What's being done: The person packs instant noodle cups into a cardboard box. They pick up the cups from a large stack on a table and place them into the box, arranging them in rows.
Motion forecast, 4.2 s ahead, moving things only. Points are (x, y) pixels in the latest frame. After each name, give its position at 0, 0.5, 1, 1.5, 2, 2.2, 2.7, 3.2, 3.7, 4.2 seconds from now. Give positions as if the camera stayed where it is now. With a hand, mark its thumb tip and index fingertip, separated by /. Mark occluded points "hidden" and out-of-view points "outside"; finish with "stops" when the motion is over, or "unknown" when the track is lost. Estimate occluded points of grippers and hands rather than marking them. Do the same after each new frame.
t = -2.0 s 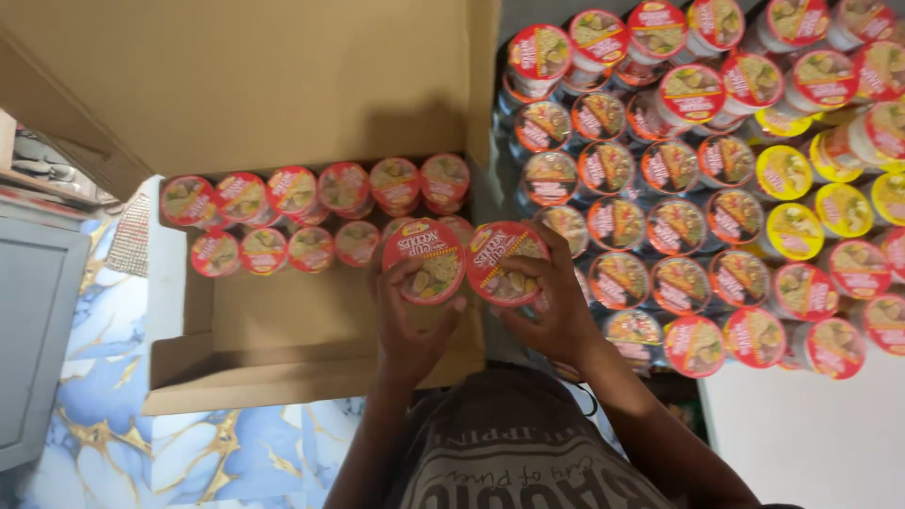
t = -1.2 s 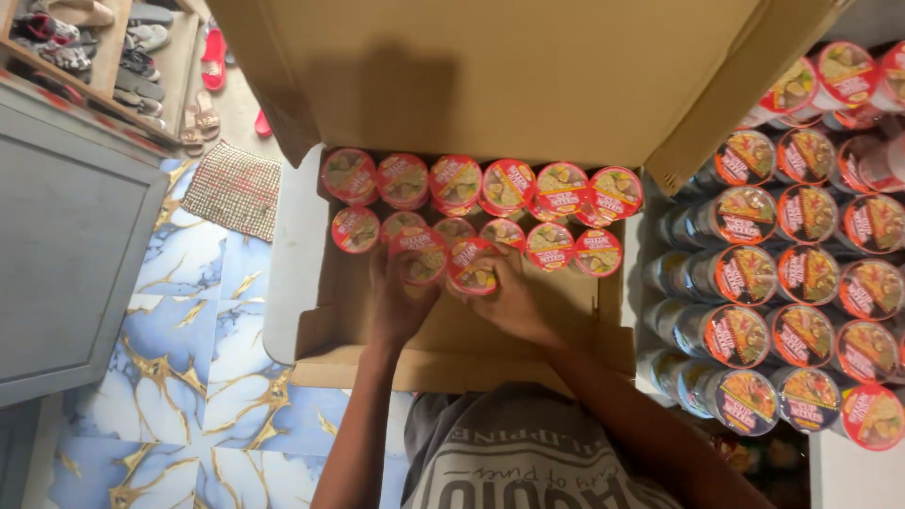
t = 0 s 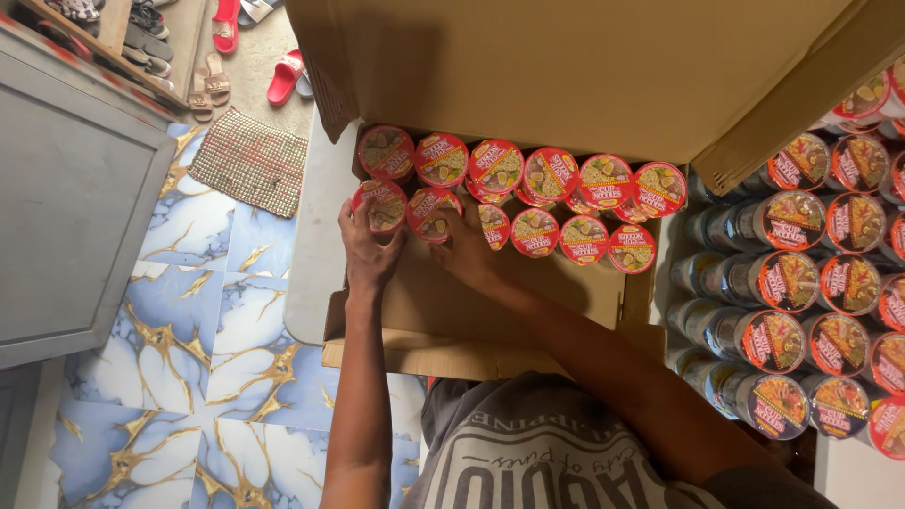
red-lidded noodle cup: outside outside outside outside outside outside outside outside outside (849, 358)
left hand: (402, 230)/(370, 198) (402, 228)/(371, 202) (424, 250)/(382, 222) (592, 299)/(592, 260) (773, 340)/(772, 294) (868, 363)/(866, 311) outside outside outside outside
right hand: (431, 248)/(435, 213) (432, 245)/(435, 210) (508, 292)/(515, 262) (584, 317)/(588, 286) (791, 367)/(810, 333) (900, 393)/outside outside outside outside outside

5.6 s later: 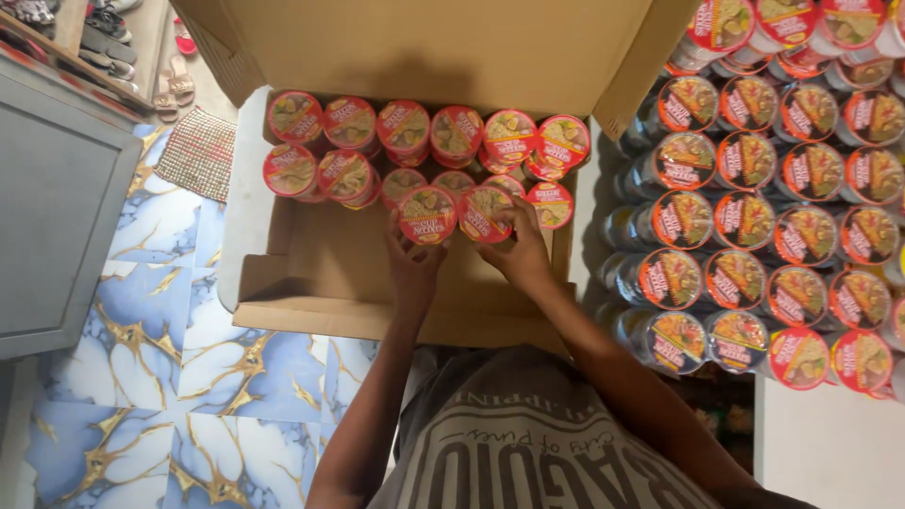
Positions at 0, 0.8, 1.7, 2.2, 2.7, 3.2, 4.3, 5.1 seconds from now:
red-lidded noodle cup: (426, 216) (407, 184) stops
red-lidded noodle cup: (488, 213) (457, 183) stops
red-lidded noodle cup: (721, 23) (721, 23) (721, 23) (721, 23) (721, 23) (721, 23) (772, 101) (832, 252)
red-lidded noodle cup: outside outside outside outside outside outside outside (836, 249)
left hand: (448, 244)/(399, 210) (425, 207)/(376, 184) (425, 216)/(391, 192) (446, 274)/(438, 245) (580, 271)/(581, 233) (760, 220)/(746, 171) (812, 155)/(825, 124) (876, 309)/(892, 276)
right hand: (478, 246)/(497, 217) (445, 209)/(463, 185) (446, 213)/(467, 178) (494, 265)/(512, 226) (605, 280)/(625, 240) (805, 309)/(842, 273) outside outside

